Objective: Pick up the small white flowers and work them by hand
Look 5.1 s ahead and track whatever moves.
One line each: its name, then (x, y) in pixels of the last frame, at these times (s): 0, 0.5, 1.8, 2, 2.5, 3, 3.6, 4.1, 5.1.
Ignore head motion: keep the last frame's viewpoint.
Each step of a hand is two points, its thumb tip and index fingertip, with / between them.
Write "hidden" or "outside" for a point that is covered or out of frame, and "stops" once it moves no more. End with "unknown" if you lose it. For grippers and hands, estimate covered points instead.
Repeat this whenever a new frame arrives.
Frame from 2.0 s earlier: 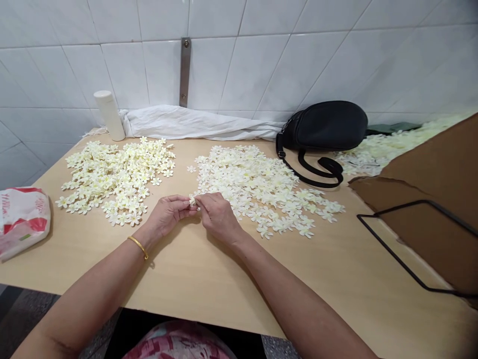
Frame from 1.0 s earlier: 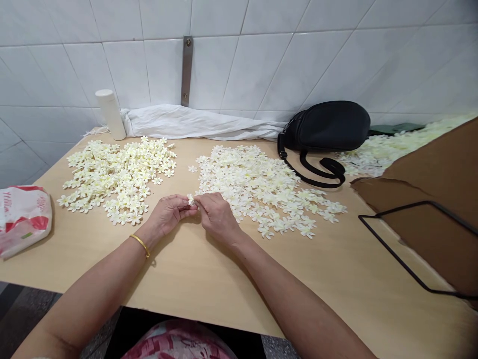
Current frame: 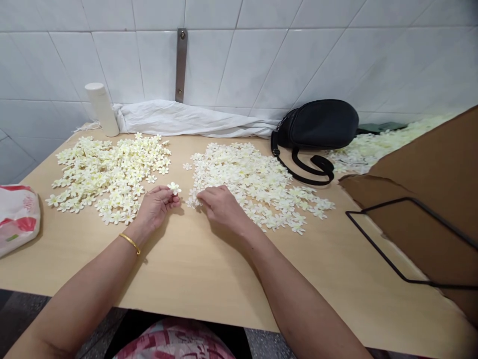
small stack of white flowers: (174, 188) (171, 187) (186, 200) (188, 201) (182, 197) (186, 200) (175, 192) (176, 192) (186, 200)
left hand: (175, 193)/(171, 192) (172, 190)/(168, 191) (186, 201)/(185, 201) (186, 201)/(184, 201) (184, 199)/(181, 199) (187, 199)/(182, 202) (176, 193)/(172, 193) (178, 193)/(172, 193) (186, 199)/(184, 200)
right hand: (204, 201)/(199, 207) (189, 208)/(181, 204) (193, 201)/(185, 203) (194, 199)/(186, 204) (189, 203)/(184, 202) (192, 203)/(189, 210) (204, 197)/(201, 203) (192, 204)/(187, 201) (196, 205)/(188, 207)

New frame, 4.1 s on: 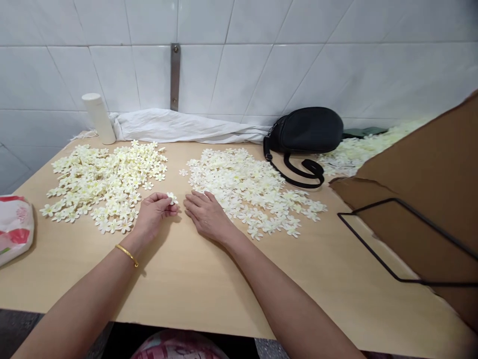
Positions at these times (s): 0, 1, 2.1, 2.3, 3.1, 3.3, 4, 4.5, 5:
small stack of white flowers: (173, 198) (183, 206) stops
left hand: (175, 199)/(169, 200) (183, 206)/(181, 206) (182, 205)/(180, 207) (181, 202)/(183, 205) (185, 209)/(184, 210) (185, 211)/(184, 211) (183, 209)/(181, 209) (183, 204)/(182, 207) (184, 205)/(184, 210)

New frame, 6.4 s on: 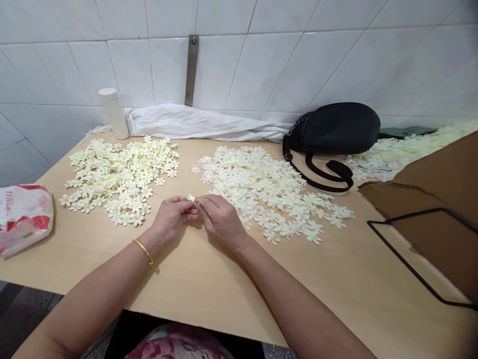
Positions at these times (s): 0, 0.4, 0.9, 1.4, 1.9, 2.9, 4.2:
small stack of white flowers: (191, 198) (192, 200) (193, 200) (183, 194) (194, 200) (197, 204) (182, 193)
left hand: (194, 204)/(191, 204) (194, 205)/(192, 204) (192, 203)/(191, 203) (184, 196)/(181, 196) (195, 204)/(192, 204) (198, 206)/(195, 206) (182, 194)/(180, 195)
right hand: (201, 206)/(193, 207) (200, 206)/(192, 206) (207, 197)/(203, 201) (206, 208)/(204, 213) (203, 205)/(197, 205) (205, 204)/(202, 212) (202, 210)/(199, 213)

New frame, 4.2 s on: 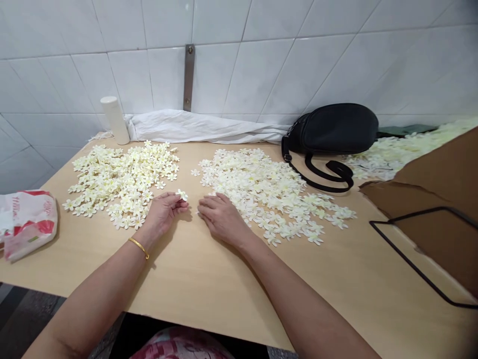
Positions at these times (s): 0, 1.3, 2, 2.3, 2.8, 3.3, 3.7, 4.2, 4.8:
small stack of white flowers: (181, 195) (197, 205) (193, 205) (196, 206) (192, 204) (196, 204) (183, 197) (189, 202) (197, 206)
left hand: (182, 197)/(180, 198) (197, 209)/(195, 208) (195, 209)/(193, 206) (195, 211)/(193, 207) (195, 208)/(193, 207) (195, 209)/(193, 208) (184, 200)/(181, 201) (187, 202)/(185, 201) (198, 210)/(196, 209)

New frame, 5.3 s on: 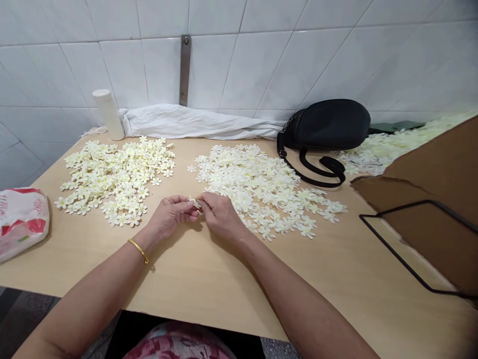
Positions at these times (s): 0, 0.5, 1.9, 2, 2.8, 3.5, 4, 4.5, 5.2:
small stack of white flowers: (196, 203) (193, 203) (182, 196) (183, 196) (192, 201) (181, 195) (184, 198) (190, 200) (194, 203)
left hand: (195, 204)/(194, 205) (193, 207)/(191, 206) (183, 198)/(180, 199) (184, 199)/(182, 200) (190, 203)/(189, 203) (181, 196)/(180, 200) (184, 198)/(182, 201) (189, 199)/(187, 203) (196, 206)/(193, 208)
right hand: (201, 201)/(200, 212) (199, 203)/(196, 211) (200, 199)/(196, 192) (198, 199)/(193, 194) (199, 199)/(193, 203) (209, 201)/(201, 204) (207, 203)/(202, 207) (199, 201)/(195, 202) (203, 205)/(198, 212)

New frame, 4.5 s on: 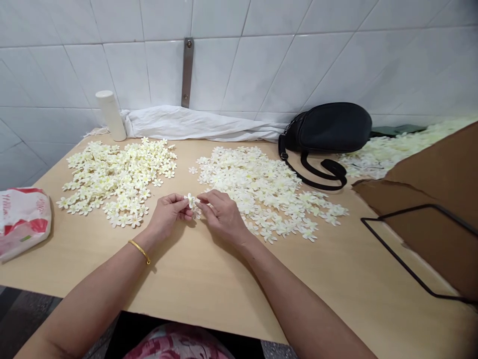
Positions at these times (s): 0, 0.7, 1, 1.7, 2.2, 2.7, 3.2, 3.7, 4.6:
small stack of white flowers: (191, 201) (195, 204) (196, 204) (196, 205) (195, 204) (189, 197) (179, 199) (187, 191) (198, 198)
left hand: (191, 200)/(188, 204) (197, 207)/(194, 209) (195, 207)/(193, 208) (197, 207)/(194, 209) (194, 208)/(192, 208) (198, 206)/(193, 207) (181, 200)/(184, 201) (188, 193)/(185, 197) (198, 204)/(194, 194)
right hand: (201, 202)/(196, 203) (204, 207)/(199, 213) (201, 202)/(204, 214) (201, 203)/(204, 213) (200, 201)/(203, 213) (202, 201)/(203, 210) (206, 198)/(201, 205) (203, 201)/(198, 203) (198, 199)/(197, 194)

